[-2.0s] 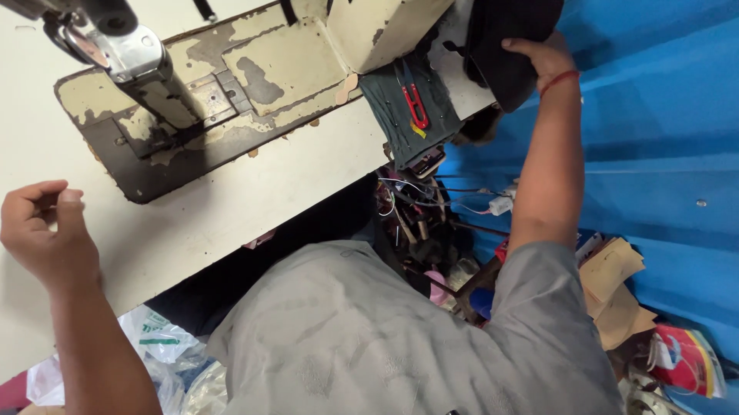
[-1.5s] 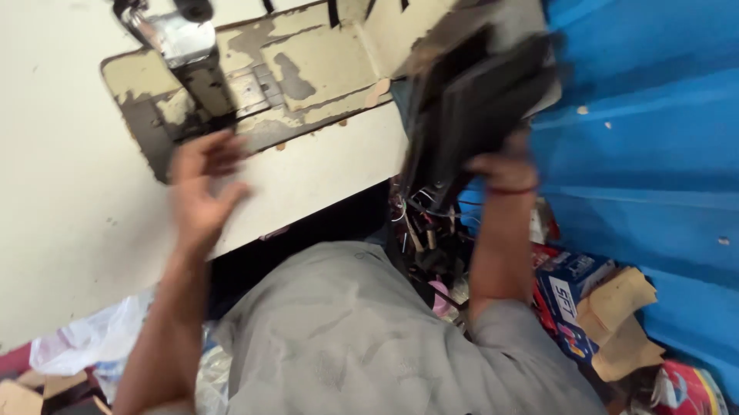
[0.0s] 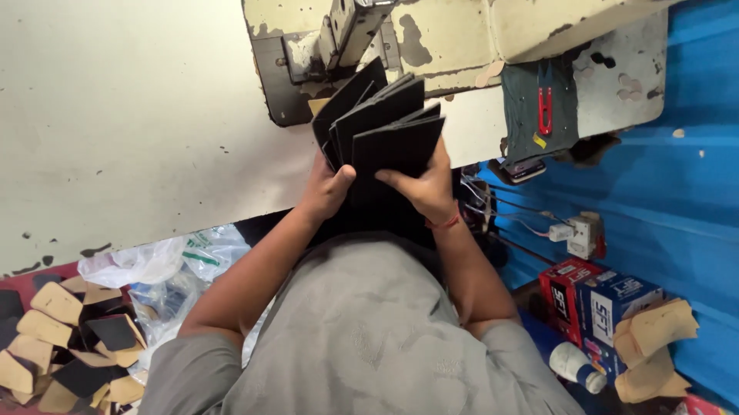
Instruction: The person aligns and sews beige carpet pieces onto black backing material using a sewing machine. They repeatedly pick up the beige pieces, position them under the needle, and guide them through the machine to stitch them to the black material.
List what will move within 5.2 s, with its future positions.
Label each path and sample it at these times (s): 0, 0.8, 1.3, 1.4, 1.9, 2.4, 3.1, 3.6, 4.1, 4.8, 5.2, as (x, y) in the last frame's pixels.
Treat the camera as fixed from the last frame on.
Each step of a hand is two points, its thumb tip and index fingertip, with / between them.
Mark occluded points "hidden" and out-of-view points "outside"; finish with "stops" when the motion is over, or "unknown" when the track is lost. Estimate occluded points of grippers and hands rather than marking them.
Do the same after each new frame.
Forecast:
stack of black backing pieces: (379, 133) (385, 164) (397, 150) (397, 151) (389, 152) (394, 154) (390, 127) (361, 156) (353, 128) (361, 133) (368, 136)
beige carpet piece: (318, 106) (327, 120) (338, 118) (339, 120) (331, 105) (343, 102) (338, 85) (416, 117) (499, 114) (428, 147) (470, 153)
left hand: (352, 171)/(345, 127) (318, 141)/(361, 115) (334, 145)/(355, 118) (335, 143)/(357, 118) (346, 140)/(347, 115) (364, 148)/(338, 97) (385, 162)/(359, 120) (353, 181)/(375, 115) (345, 148)/(291, 108) (357, 147)/(351, 108) (358, 142)/(347, 104)
right hand: (378, 174)/(405, 121) (377, 185)/(389, 154) (386, 179)/(392, 151) (386, 180)/(391, 152) (381, 188)/(398, 156) (383, 187)/(420, 112) (385, 172)/(401, 124) (438, 112)/(423, 95) (512, 128)/(516, 105) (442, 160)/(443, 132) (481, 167)/(493, 146)

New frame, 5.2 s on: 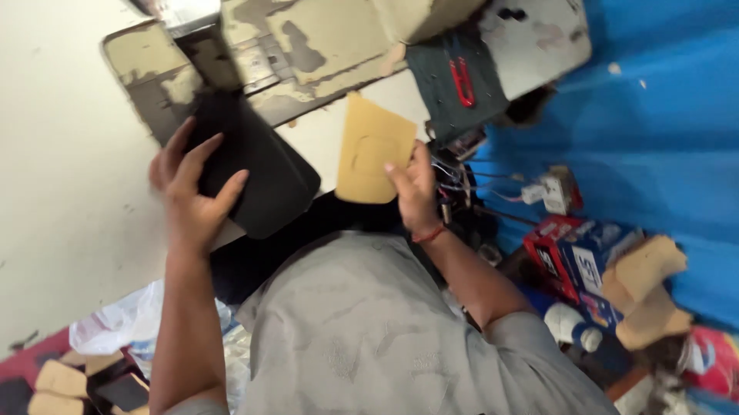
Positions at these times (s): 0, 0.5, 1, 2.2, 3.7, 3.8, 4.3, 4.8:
stack of black backing pieces: (254, 167) (259, 173) (261, 171) (295, 159) (306, 145) (304, 145) (313, 150) (269, 161)
beige carpet piece: (374, 152) (624, 205) (707, 314) (675, 251) (671, 239) (667, 237) (665, 245) (663, 185)
stack of beige carpet pieces: (643, 271) (643, 271) (643, 271) (643, 271) (664, 248) (661, 245) (660, 252) (676, 195)
left hand: (245, 177)/(219, 142) (246, 180)/(204, 147) (244, 177)/(208, 144) (278, 162)/(234, 134) (291, 147)/(245, 128) (289, 146)/(242, 127) (297, 153)/(252, 131) (252, 160)/(210, 137)
right hand: (388, 164)/(396, 139) (614, 229)/(665, 246) (716, 336)/outside (678, 253)/(676, 265) (664, 239)/(673, 243) (663, 238)/(671, 245) (655, 238)/(663, 241) (660, 203)/(672, 161)

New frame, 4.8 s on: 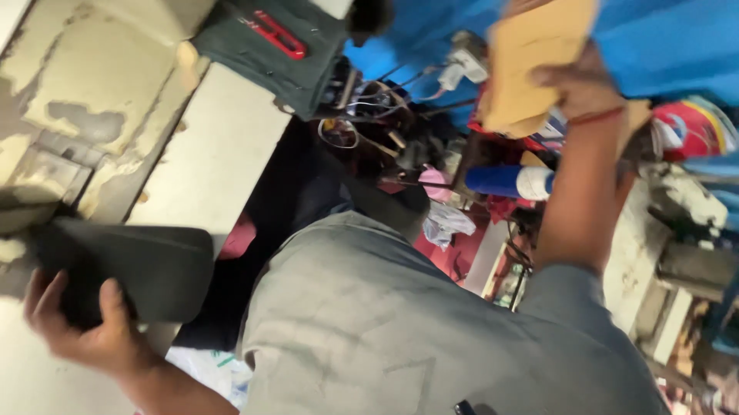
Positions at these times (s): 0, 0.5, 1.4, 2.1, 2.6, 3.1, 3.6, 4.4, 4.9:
stack of black backing pieces: (125, 272) (83, 326) outside outside stops
beige carpet piece: (537, 55) (134, 141) (114, 149) (132, 162) (124, 163) (145, 230) (96, 328) (10, 369) outside
stack of beige carpet pieces: (531, 74) (123, 165) (32, 230) (60, 229) outside stops
black backing piece: hidden hidden (137, 304) (161, 312) (131, 326) (99, 316) (42, 275) hidden hidden
left hand: (114, 276)/(63, 277) (130, 299)/(84, 294) (121, 315)/(92, 323) (143, 320)/(133, 316) (112, 333)/(98, 332) (58, 322)/(52, 313) (51, 347)/(44, 327) outside outside
right hand: (540, 77)/(535, 23) (177, 148)/(138, 76) (135, 147)/(125, 139) (153, 165)/(140, 128) (137, 153)/(114, 144) (160, 219)/(146, 213) (143, 303)/(109, 283) (46, 309)/(71, 315) (58, 225)/(56, 221)

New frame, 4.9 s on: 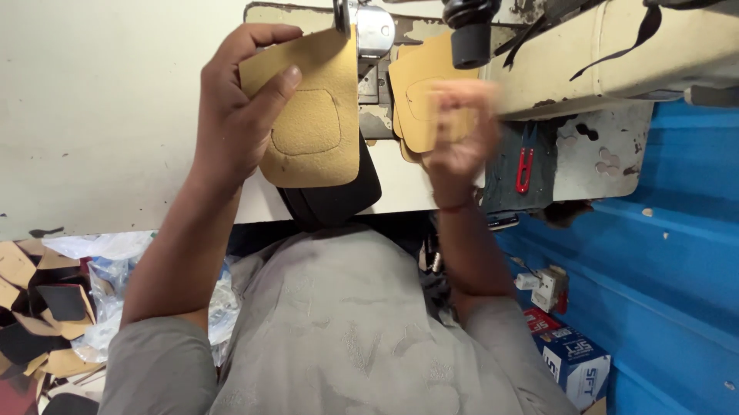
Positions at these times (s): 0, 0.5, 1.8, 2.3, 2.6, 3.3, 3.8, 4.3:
beige carpet piece: (306, 113) (305, 108) (299, 79) (288, 28) (287, 14) (269, 67) (269, 25) (289, 55)
black backing piece: hidden hidden hidden (293, 114) (306, 86) (237, 125) (243, 93) (327, 76)
left hand: (295, 73)/(295, 41) (291, 64)/(293, 31) (297, 116)/(306, 91) (287, 46)/(299, 26) (287, 27)/(294, 15) (299, 90)/(299, 75) (301, 35)/(304, 33) (295, 76)/(331, 92)
right hand: (440, 105)/(440, 102) (635, 111)/(691, 100) (356, 137)/(345, 154) (353, 84)/(338, 105) (334, 132)/(322, 142) (327, 173)/(325, 174) (321, 173)/(324, 173) (340, 180)/(335, 170)

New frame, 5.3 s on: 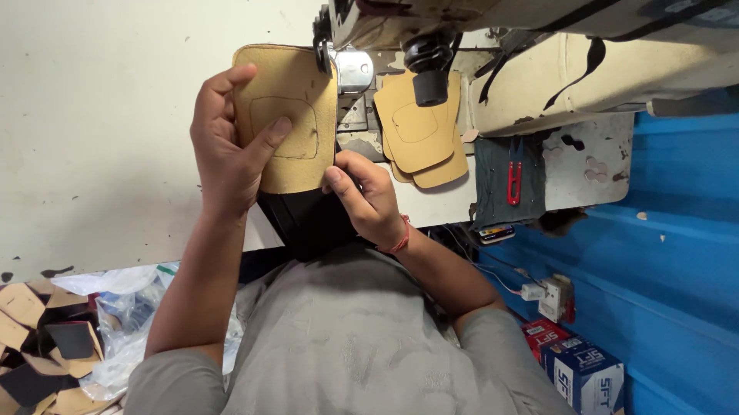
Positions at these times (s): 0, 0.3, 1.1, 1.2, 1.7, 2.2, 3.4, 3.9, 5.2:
beige carpet piece: (289, 118) (287, 125) (283, 48) (276, 37) (272, 29) (275, 66) stops
black backing piece: (334, 135) (340, 143) hidden hidden hidden (302, 102) (302, 102) (302, 102) hidden
beige carpet piece: hidden hidden hidden hidden hidden (420, 117) (333, 197) (317, 187) (293, 159)
black backing piece: hidden hidden hidden hidden hidden (322, 187) (316, 145) (346, 139) hidden
left hand: (288, 119)/(251, 73) (286, 136)/(234, 82) (295, 92)/(253, 60) (293, 81)/(248, 48) (289, 57)/(244, 23) (288, 173)/(259, 143) (289, 166)/(300, 149) (288, 173)/(288, 155) (264, 124)/(269, 106)
right hand: (331, 174)/(326, 181) (339, 174)/(333, 185) (402, 139)/(402, 132) (522, 137)/(525, 126) (632, 116)/(669, 94) (403, 134)/(439, 109) (362, 198)/(360, 196) (351, 189)/(350, 183) (397, 147)/(398, 145)

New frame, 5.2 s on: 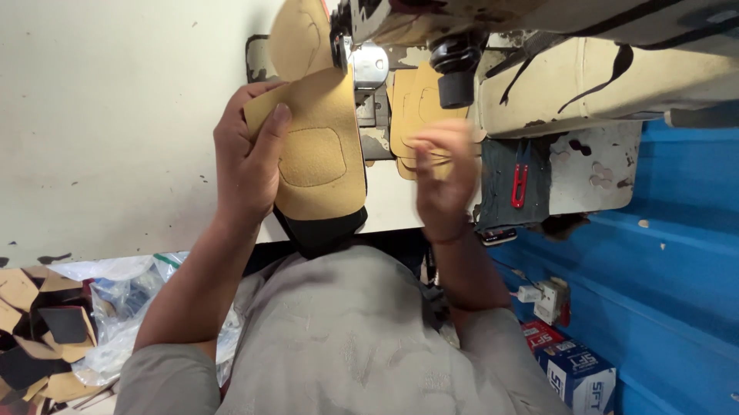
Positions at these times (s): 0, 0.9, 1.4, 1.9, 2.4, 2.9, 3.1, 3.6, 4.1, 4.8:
beige carpet piece: (309, 148) (308, 131) (298, 122) (293, 74) (287, 40) (282, 103) (280, 99) (279, 57) (279, 72) (306, 92)
black backing piece: hidden (359, 126) (355, 133) (239, 89) (233, 58) (251, 163) (248, 157) (252, 118) (312, 108) (334, 122)
left hand: (282, 110)/(287, 93) (268, 101)/(279, 77) (295, 151)/(298, 128) (293, 108)/(302, 106) (284, 57)/(284, 57) (313, 124)/(323, 127) (313, 120)/(318, 120) (309, 65)/(314, 62) (277, 89)/(317, 83) (282, 104)/(224, 57)
right hand: (417, 140)/(417, 139) (371, 175)/(357, 166) (351, 182)/(350, 183) (353, 131)/(339, 148) (330, 153)/(319, 166) (336, 188)/(332, 195) (334, 188)/(331, 193) (328, 193)/(328, 192) (334, 199)/(333, 190) (354, 180)/(341, 172)

